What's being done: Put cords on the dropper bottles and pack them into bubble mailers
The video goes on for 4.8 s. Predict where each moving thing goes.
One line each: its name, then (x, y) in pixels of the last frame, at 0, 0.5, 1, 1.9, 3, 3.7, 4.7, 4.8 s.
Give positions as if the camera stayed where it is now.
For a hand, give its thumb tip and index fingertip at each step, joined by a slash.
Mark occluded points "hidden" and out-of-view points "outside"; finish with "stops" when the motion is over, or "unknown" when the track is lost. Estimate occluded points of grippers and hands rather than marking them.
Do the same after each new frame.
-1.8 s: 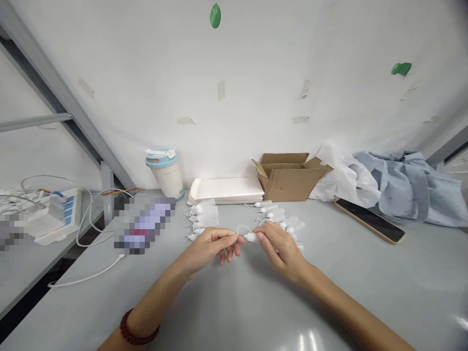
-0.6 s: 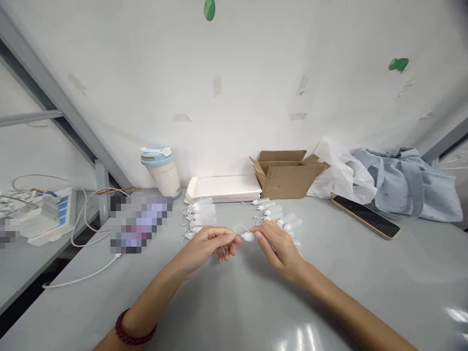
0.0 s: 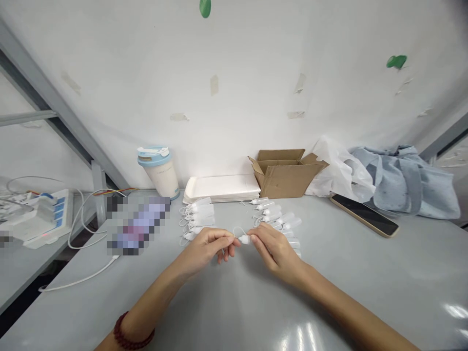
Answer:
translucent dropper bottle with cord: (249, 239) (247, 242) (247, 241) (246, 240) (206, 238) (210, 240) stops
translucent dropper bottle with cord: hidden hidden hidden hidden (271, 218) (272, 221) (251, 232) (250, 233)
left hand: (234, 238)/(241, 249) (237, 240)/(240, 255) (236, 241)/(236, 246) (240, 247)/(238, 249) (195, 238)/(181, 251) (212, 218)/(206, 234) (234, 238)/(233, 249) (233, 234)/(230, 248)
right hand: (254, 238)/(246, 243) (252, 240)/(245, 246) (250, 239)/(245, 245) (249, 240)/(243, 241) (269, 220)/(267, 215) (273, 220)/(264, 218) (254, 230)/(248, 227) (253, 232)/(248, 228)

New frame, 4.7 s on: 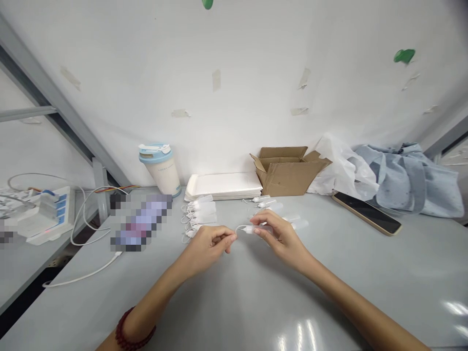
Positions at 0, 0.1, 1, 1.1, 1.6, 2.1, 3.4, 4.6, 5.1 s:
translucent dropper bottle with cord: (254, 229) (252, 231) (252, 235) (252, 235) (252, 235) (251, 239) (208, 211) hidden hidden
translucent dropper bottle with cord: hidden hidden hidden hidden (274, 208) (274, 208) (274, 210) (254, 229) (253, 231)
left hand: (237, 235)/(235, 247) (235, 232)/(232, 246) (238, 233)/(233, 249) (238, 232)/(232, 249) (237, 234)/(236, 247) (239, 240)/(236, 255) (204, 213)/(202, 205) (235, 239)/(234, 249) (235, 241)/(238, 250)
right hand: (256, 228)/(251, 225) (256, 229)/(250, 226) (255, 231)/(250, 232) (255, 232)/(250, 234) (255, 232)/(250, 235) (253, 235)/(248, 241) (279, 211)/(270, 208) (260, 228)/(250, 223) (259, 229)/(250, 225)

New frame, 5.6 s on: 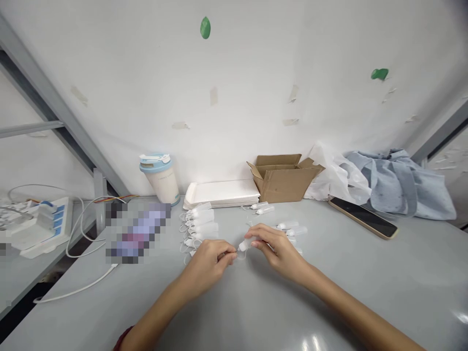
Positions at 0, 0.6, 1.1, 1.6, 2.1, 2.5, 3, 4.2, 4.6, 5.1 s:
translucent dropper bottle with cord: (249, 243) (246, 248) (246, 244) (248, 242) (247, 247) (246, 242) (238, 241) (206, 230) hidden hidden
translucent dropper bottle with cord: (265, 210) (265, 210) (265, 210) (265, 210) (265, 210) (265, 210) hidden (266, 212) (249, 233) (249, 237)
left hand: (233, 253)/(235, 266) (231, 255)/(234, 270) (237, 261)/(239, 253) (232, 247)/(234, 259) (229, 251)/(234, 264) (237, 252)/(237, 252) (223, 237)/(219, 250) (196, 229)/(192, 237) (224, 240)/(225, 234) (228, 242)/(229, 249)
right hand: (254, 239)/(245, 241) (252, 244)/(242, 245) (251, 241)/(241, 241) (252, 237)/(242, 238) (251, 242)/(242, 244) (251, 239)/(243, 239) (255, 229)/(252, 224) (273, 210)/(268, 207) (259, 225)/(253, 232) (257, 224)/(261, 244)

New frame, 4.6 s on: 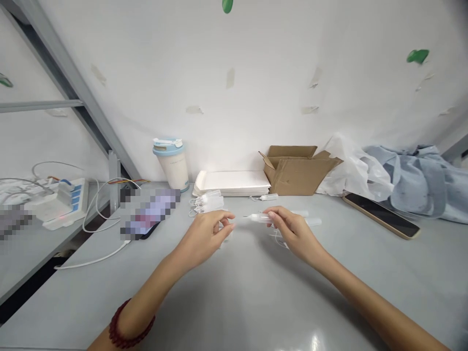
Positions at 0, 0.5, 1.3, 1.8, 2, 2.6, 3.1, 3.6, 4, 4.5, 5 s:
translucent dropper bottle with cord: (260, 218) (261, 222) (263, 223) (262, 223) (262, 224) (262, 225) (263, 226) (262, 226) (261, 233) (258, 238) (258, 241)
left hand: (234, 224)/(235, 220) (239, 226)/(239, 234) (242, 223)/(241, 232) (242, 222)/(243, 230) (242, 222)/(242, 230) (243, 225)/(243, 232) (245, 224)/(243, 232) (243, 223)/(241, 233) (246, 233)/(245, 242) (247, 231)/(248, 239) (249, 238)/(246, 251)
right hand: (271, 212)/(263, 219) (269, 211)/(272, 232) (273, 210)/(277, 236) (272, 211)/(277, 235) (272, 210)/(277, 235) (272, 211)/(274, 236) (272, 211)/(275, 236) (272, 211)/(279, 237) (267, 217)/(269, 241) (261, 229)/(277, 250) (261, 226)/(278, 248)

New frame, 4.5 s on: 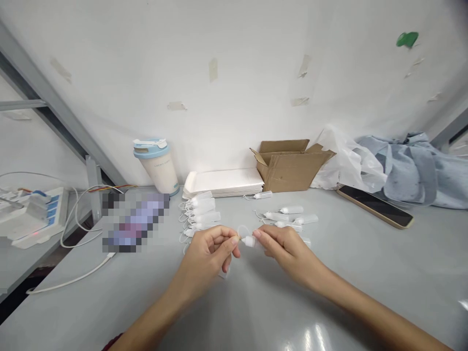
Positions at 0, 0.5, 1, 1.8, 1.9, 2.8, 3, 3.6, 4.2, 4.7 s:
translucent dropper bottle with cord: (252, 241) (252, 245) (233, 231) (207, 253) (207, 253) hidden hidden hidden hidden hidden
translucent dropper bottle with cord: (263, 195) (263, 195) (263, 195) (263, 195) (263, 195) (263, 195) (263, 195) (263, 195) (267, 199) (256, 219)
left hand: (239, 236)/(241, 244) (242, 243)/(239, 257) (215, 228)/(213, 238) (185, 258)/(174, 270) (184, 257)/(175, 263) (200, 269)/(201, 265) (203, 269)/(201, 267) (220, 231)/(216, 238) (227, 231)/(221, 243) (230, 231)/(232, 233)
right hand: (254, 233)/(272, 253) (254, 229)/(273, 251) (233, 280)/(242, 223) (223, 274)/(220, 269) (223, 273)/(220, 267) (259, 227)/(254, 231) (279, 210)/(275, 212) (273, 199)/(262, 196) (272, 205)/(269, 210) (266, 212)/(262, 212)

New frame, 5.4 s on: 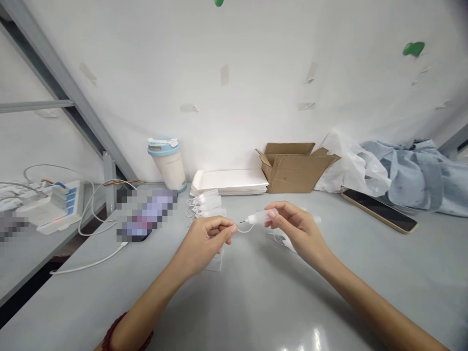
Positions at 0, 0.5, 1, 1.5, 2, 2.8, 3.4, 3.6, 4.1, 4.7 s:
translucent dropper bottle with cord: (260, 217) (258, 221) (258, 223) (255, 230) (259, 223) (258, 229) (255, 232) (254, 227) (254, 228) (243, 221)
left hand: (238, 227)/(240, 233) (240, 229)/(241, 236) (240, 230)/(242, 236) (239, 230)/(242, 237) (239, 231)/(241, 236) (239, 236)/(244, 248) (239, 239)/(243, 248) (240, 236)/(244, 228) (236, 233)/(241, 243) (223, 226)/(223, 235)
right hand: (270, 211)/(265, 214) (269, 214)/(263, 217) (269, 215)/(263, 222) (267, 223)/(261, 226) (271, 217)/(264, 221) (268, 226)/(261, 227) (262, 230)/(255, 233) (264, 227)/(257, 225) (264, 225)/(257, 227) (267, 218)/(266, 232)

